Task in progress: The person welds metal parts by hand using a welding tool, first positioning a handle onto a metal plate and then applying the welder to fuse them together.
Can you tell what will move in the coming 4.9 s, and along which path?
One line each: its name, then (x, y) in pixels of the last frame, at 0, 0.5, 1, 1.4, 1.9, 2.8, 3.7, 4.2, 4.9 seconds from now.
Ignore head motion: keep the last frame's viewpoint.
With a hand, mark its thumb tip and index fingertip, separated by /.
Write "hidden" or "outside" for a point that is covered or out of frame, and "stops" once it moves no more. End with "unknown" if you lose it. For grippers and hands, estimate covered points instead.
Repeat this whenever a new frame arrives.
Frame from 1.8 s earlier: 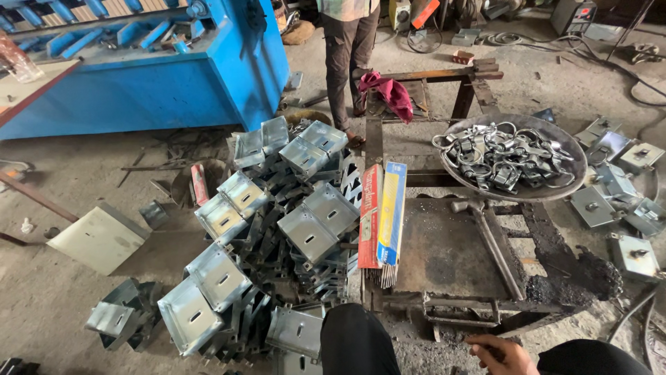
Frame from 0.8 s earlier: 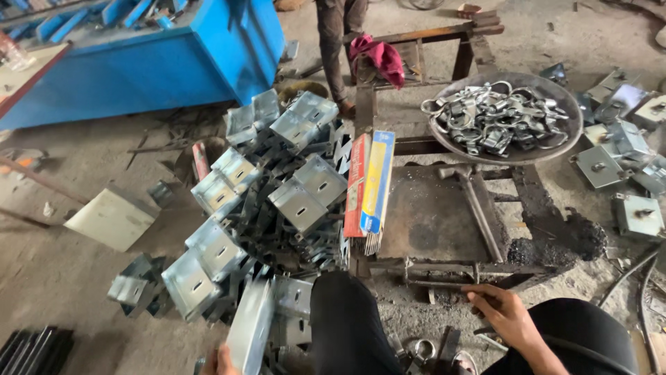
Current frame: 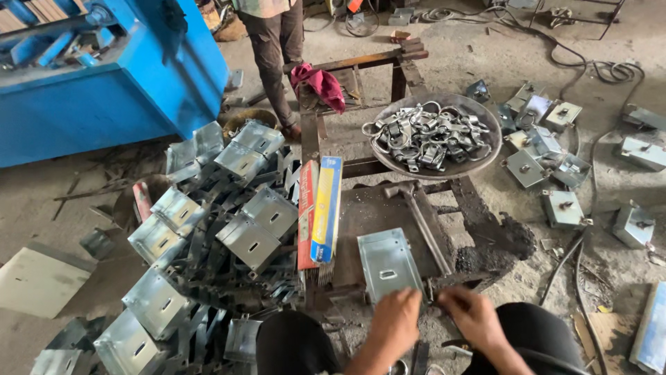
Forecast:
galvanized metal lock box: (389, 268) (400, 273) (401, 292) (389, 278) (389, 278) (389, 283) (390, 277) (390, 273) (385, 256)
metal ring handle: hidden (429, 150) (451, 154) (475, 281) (419, 338) (387, 280) (394, 285) (396, 278) (388, 265)
steel hammer: (423, 224) (423, 224) (423, 224) (423, 224) (423, 224) (423, 224) (431, 234) (483, 311) (419, 283)
left hand: (406, 312)/(413, 302) (427, 323)/(420, 322) (422, 348)/(421, 340) (414, 310)/(415, 305) (411, 333)/(423, 340) (392, 308)/(395, 296) (414, 325)/(400, 308) (419, 317)/(407, 292) (413, 309)/(403, 288)
right hand: (446, 295)/(441, 288) (410, 155)/(422, 137) (438, 151)/(442, 153) (482, 266)/(473, 263) (426, 359)/(415, 325) (402, 279)/(397, 265) (443, 278)/(452, 280) (467, 341)/(464, 324) (434, 313)/(437, 297)

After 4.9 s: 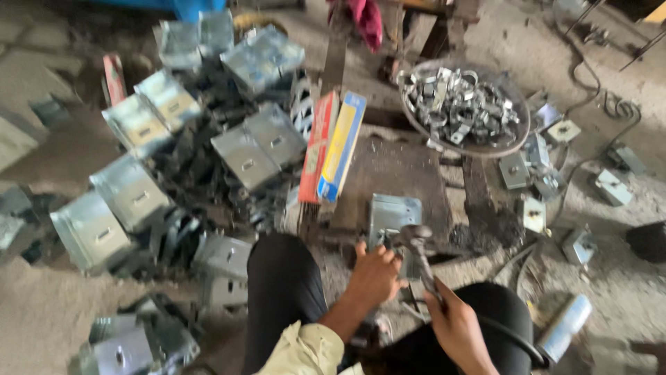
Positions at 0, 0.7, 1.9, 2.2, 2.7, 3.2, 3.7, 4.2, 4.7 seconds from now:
galvanized metal lock box: (394, 231) (407, 197) (406, 198) (402, 203) (419, 218) stops
steel hammer: (424, 267) (545, 320) (461, 233) (475, 259) (456, 236) (466, 236) stops
welding electrode holder: hidden hidden hidden hidden hidden hidden hidden (609, 333) (453, 274)
left hand: (404, 288)/(399, 266) (412, 168)/(405, 172) (401, 156)/(385, 172) (391, 160)/(386, 162) (373, 231)/(369, 248) (395, 205)/(398, 200) (386, 197)/(385, 191) (377, 200)/(381, 193) (385, 208)/(388, 199)
right hand: (429, 298)/(433, 284) (508, 347)/(548, 314) (434, 253)/(446, 227) (446, 257)/(459, 232) (440, 233)/(443, 219) (535, 327)/(540, 333) (538, 329)/(545, 333) (645, 332)/(604, 302) (472, 277)/(466, 255)

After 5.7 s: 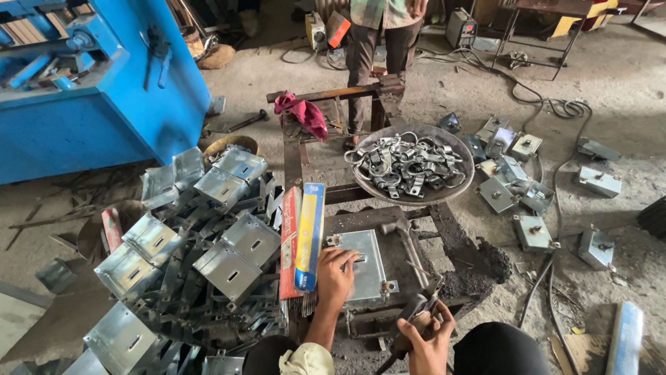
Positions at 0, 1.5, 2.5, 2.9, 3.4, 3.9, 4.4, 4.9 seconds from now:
welding electrode holder: (418, 316) (397, 307) (390, 298) (389, 297) (390, 298) (390, 302) (390, 298) (389, 294)
right hand: (404, 319)/(437, 303) (382, 320)/(413, 295) (373, 316)/(405, 289) (371, 315)/(405, 288) (371, 315)/(404, 291) (368, 315)/(392, 296) (370, 315)/(389, 295) (371, 313)/(403, 286)

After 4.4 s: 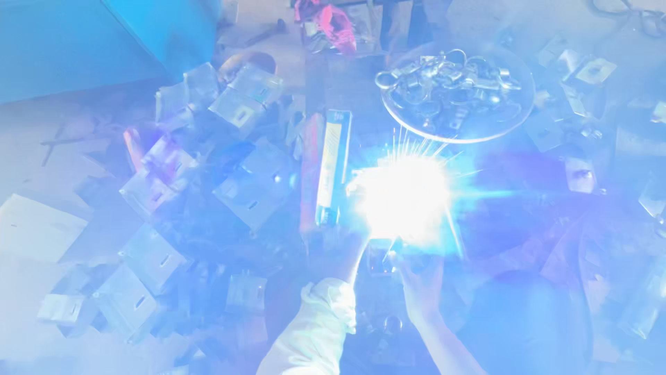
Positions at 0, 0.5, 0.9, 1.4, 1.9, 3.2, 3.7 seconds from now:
welding electrode holder: (411, 239) (412, 235) (410, 235) (427, 236) (634, 347) hidden hidden
left hand: (374, 194)/(382, 188) (378, 188)/(385, 187) (375, 193)/(382, 186) (375, 194)/(383, 184) (375, 192)/(372, 186) (408, 244)/(349, 224) (404, 243)/(348, 230)
right hand: (390, 254)/(410, 234) (390, 252)/(427, 227) (388, 251)/(423, 225) (410, 248)/(445, 226) (665, 325)/(646, 311) (497, 332)/(487, 324) (461, 321)/(456, 323)

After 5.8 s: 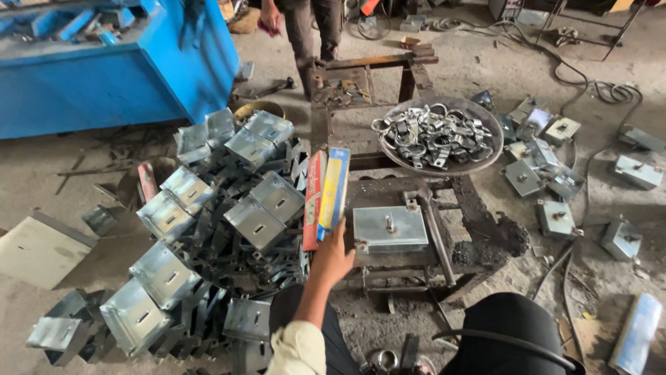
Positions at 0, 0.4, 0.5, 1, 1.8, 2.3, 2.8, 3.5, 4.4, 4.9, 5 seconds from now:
welding electrode holder: hidden (610, 303) (576, 276) (421, 263) (408, 259) (409, 259) (411, 259) (410, 260) (384, 259) (393, 253) (393, 253)
small dark metal piece: hidden (374, 313) (380, 312) (357, 297) (358, 291) (362, 293) (365, 291) (365, 292) (362, 290) stops
left hand: (355, 252)/(342, 217) (384, 314)/(380, 301) (387, 316)/(385, 302) (370, 294)/(365, 282) (369, 291)/(365, 275) (372, 292)/(369, 276) (375, 291)/(370, 278) (374, 291)/(370, 278) (372, 288)/(365, 273) stops

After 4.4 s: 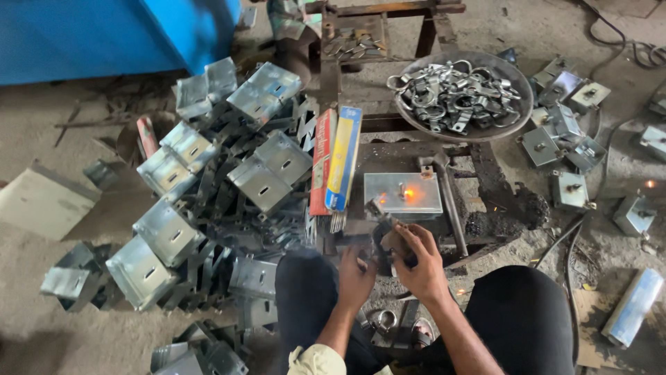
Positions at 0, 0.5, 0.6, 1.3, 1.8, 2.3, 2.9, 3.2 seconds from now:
welding electrode holder: (389, 231) (398, 225) stops
right hand: (398, 255)/(401, 225) (397, 252)/(405, 220) (397, 250)/(407, 219) (410, 248)/(414, 220) stops

